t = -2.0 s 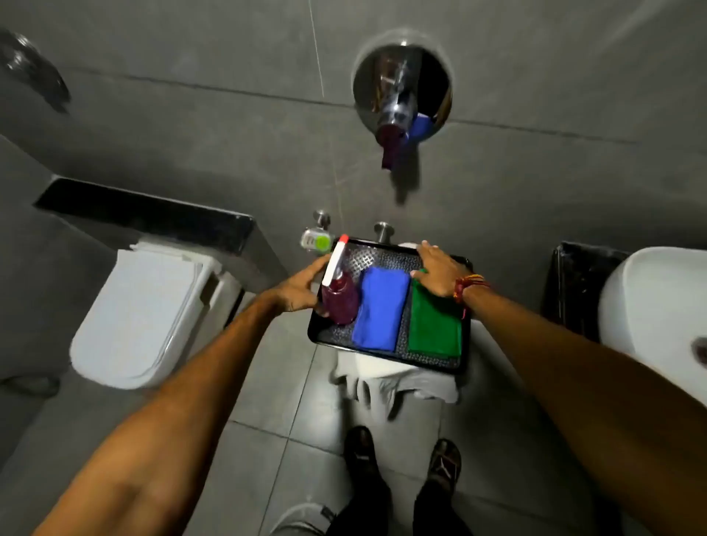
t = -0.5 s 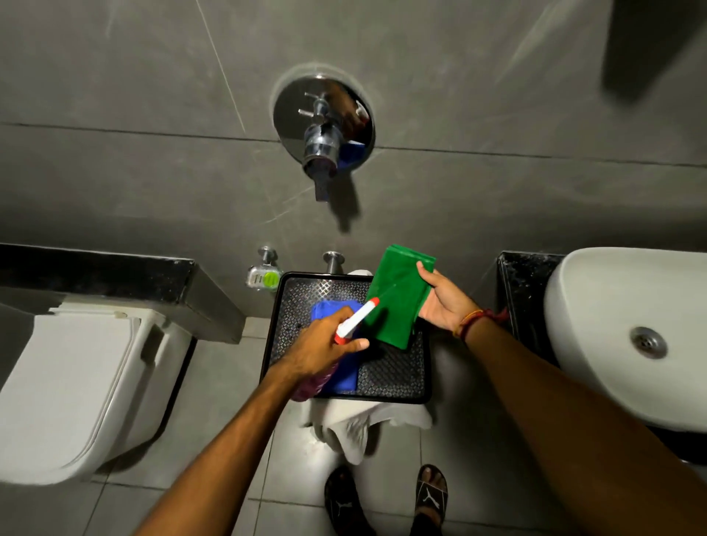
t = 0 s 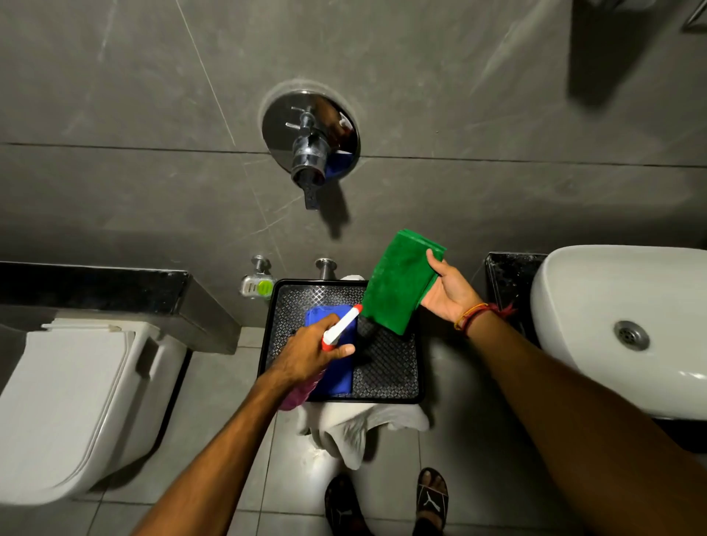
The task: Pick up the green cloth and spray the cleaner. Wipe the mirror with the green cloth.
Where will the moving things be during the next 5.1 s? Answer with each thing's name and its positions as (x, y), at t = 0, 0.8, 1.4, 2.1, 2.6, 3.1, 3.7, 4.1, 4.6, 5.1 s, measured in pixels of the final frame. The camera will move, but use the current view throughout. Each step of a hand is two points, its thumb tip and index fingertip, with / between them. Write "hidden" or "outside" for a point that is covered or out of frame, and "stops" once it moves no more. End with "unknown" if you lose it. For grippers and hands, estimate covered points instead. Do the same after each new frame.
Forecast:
green cloth: (401, 282) (392, 285) (391, 287) outside hidden hidden hidden hidden hidden hidden
purple spray bottle with white nozzle: (313, 370) (304, 357) (278, 350) (262, 361) hidden hidden hidden hidden hidden hidden
left hand: (354, 347)/(338, 340) (363, 340)/(343, 335) (303, 323)/(284, 301) (453, 15)/outside unknown
right hand: (426, 254)/(409, 249) (413, 257)/(398, 251) (412, 254)/(398, 248) outside unknown

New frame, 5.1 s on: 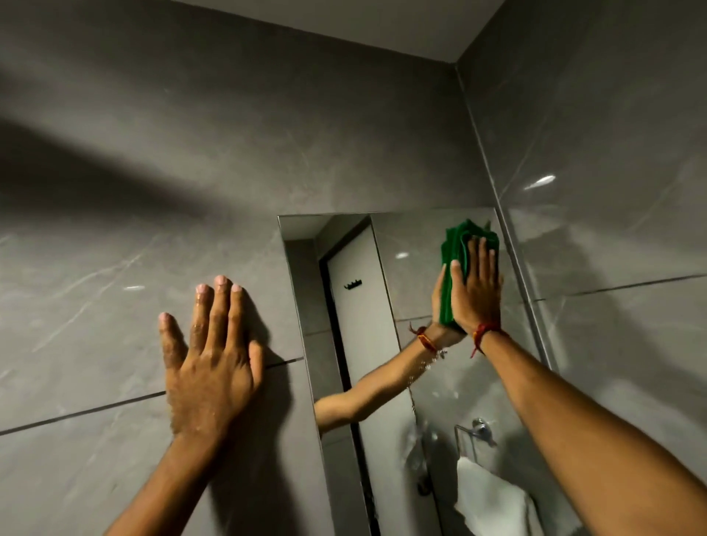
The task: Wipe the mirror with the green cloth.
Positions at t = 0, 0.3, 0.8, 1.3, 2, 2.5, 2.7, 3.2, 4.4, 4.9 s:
green cloth: (470, 271) (396, 302) (440, 347) (359, 459) (525, 483) outside (402, 426) (518, 523) outside hidden
left hand: (254, 341)/(228, 289) (256, 340)/(227, 288) (260, 335)/(228, 287) (276, 337)/(229, 287) (299, 364)/(257, 312) (299, 364)/(257, 313) (296, 365)/(257, 313) (296, 364)/(256, 313) (329, 484)/(312, 411) unknown
right hand: (457, 262)/(473, 240) (374, 301)/(384, 265) (424, 340)/(434, 305) (341, 457)/(349, 406) (513, 472)/(535, 447) outside/(348, 487) (384, 411)/(389, 369) (513, 504)/(540, 493) outside unknown

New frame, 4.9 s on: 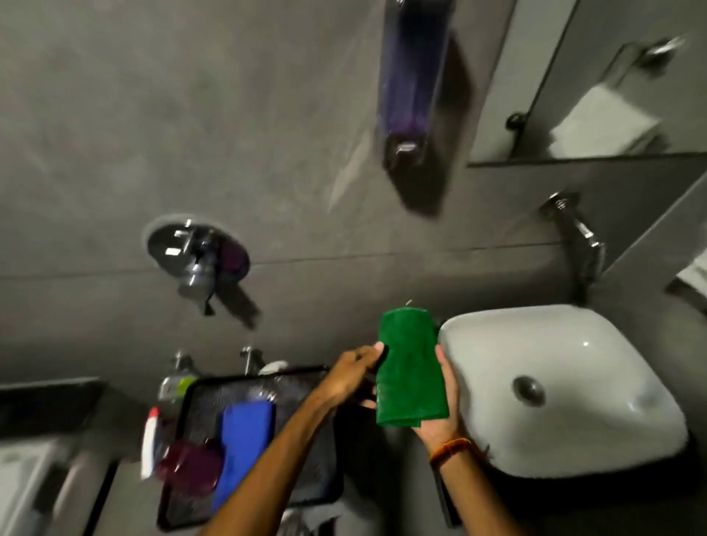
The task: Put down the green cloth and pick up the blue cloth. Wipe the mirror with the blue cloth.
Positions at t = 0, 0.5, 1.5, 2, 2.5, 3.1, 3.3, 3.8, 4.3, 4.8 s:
green cloth: (410, 367) (302, 437) (299, 420) stops
blue cloth: (242, 448) (242, 448) (351, 287) outside hidden hidden outside outside outside outside
left hand: (383, 353)/(386, 370) (281, 447)/(280, 427) (361, 294)/(361, 281) outside outside outside outside outside outside outside

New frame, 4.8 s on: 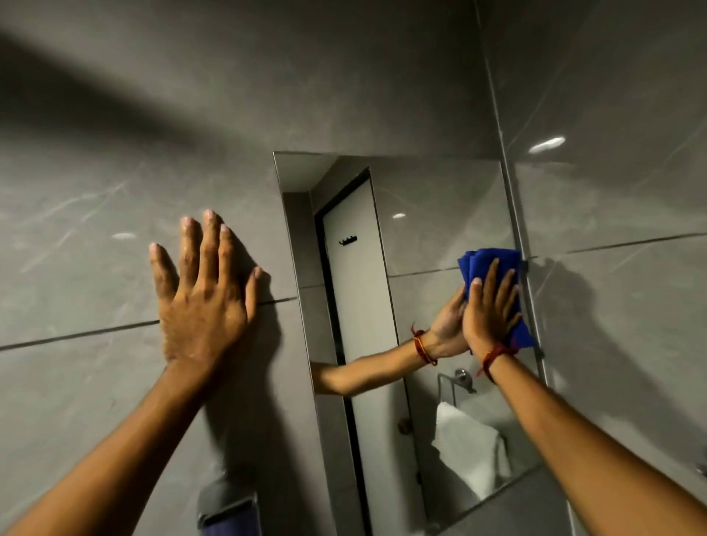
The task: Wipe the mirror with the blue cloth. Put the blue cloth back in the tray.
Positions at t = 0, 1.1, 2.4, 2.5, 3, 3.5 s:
blue cloth: (497, 298) (500, 415) (405, 207) (357, 202) (408, 470) outside
left hand: (256, 271)/(218, 221) (272, 276)/(223, 226) (262, 278)/(220, 229) (256, 279)/(220, 229) (261, 279)/(225, 230) outside
right hand: (478, 283)/(498, 265) (485, 400)/(511, 387) (376, 202)/(395, 174) (326, 210)/(339, 174) (386, 473)/(406, 440) outside

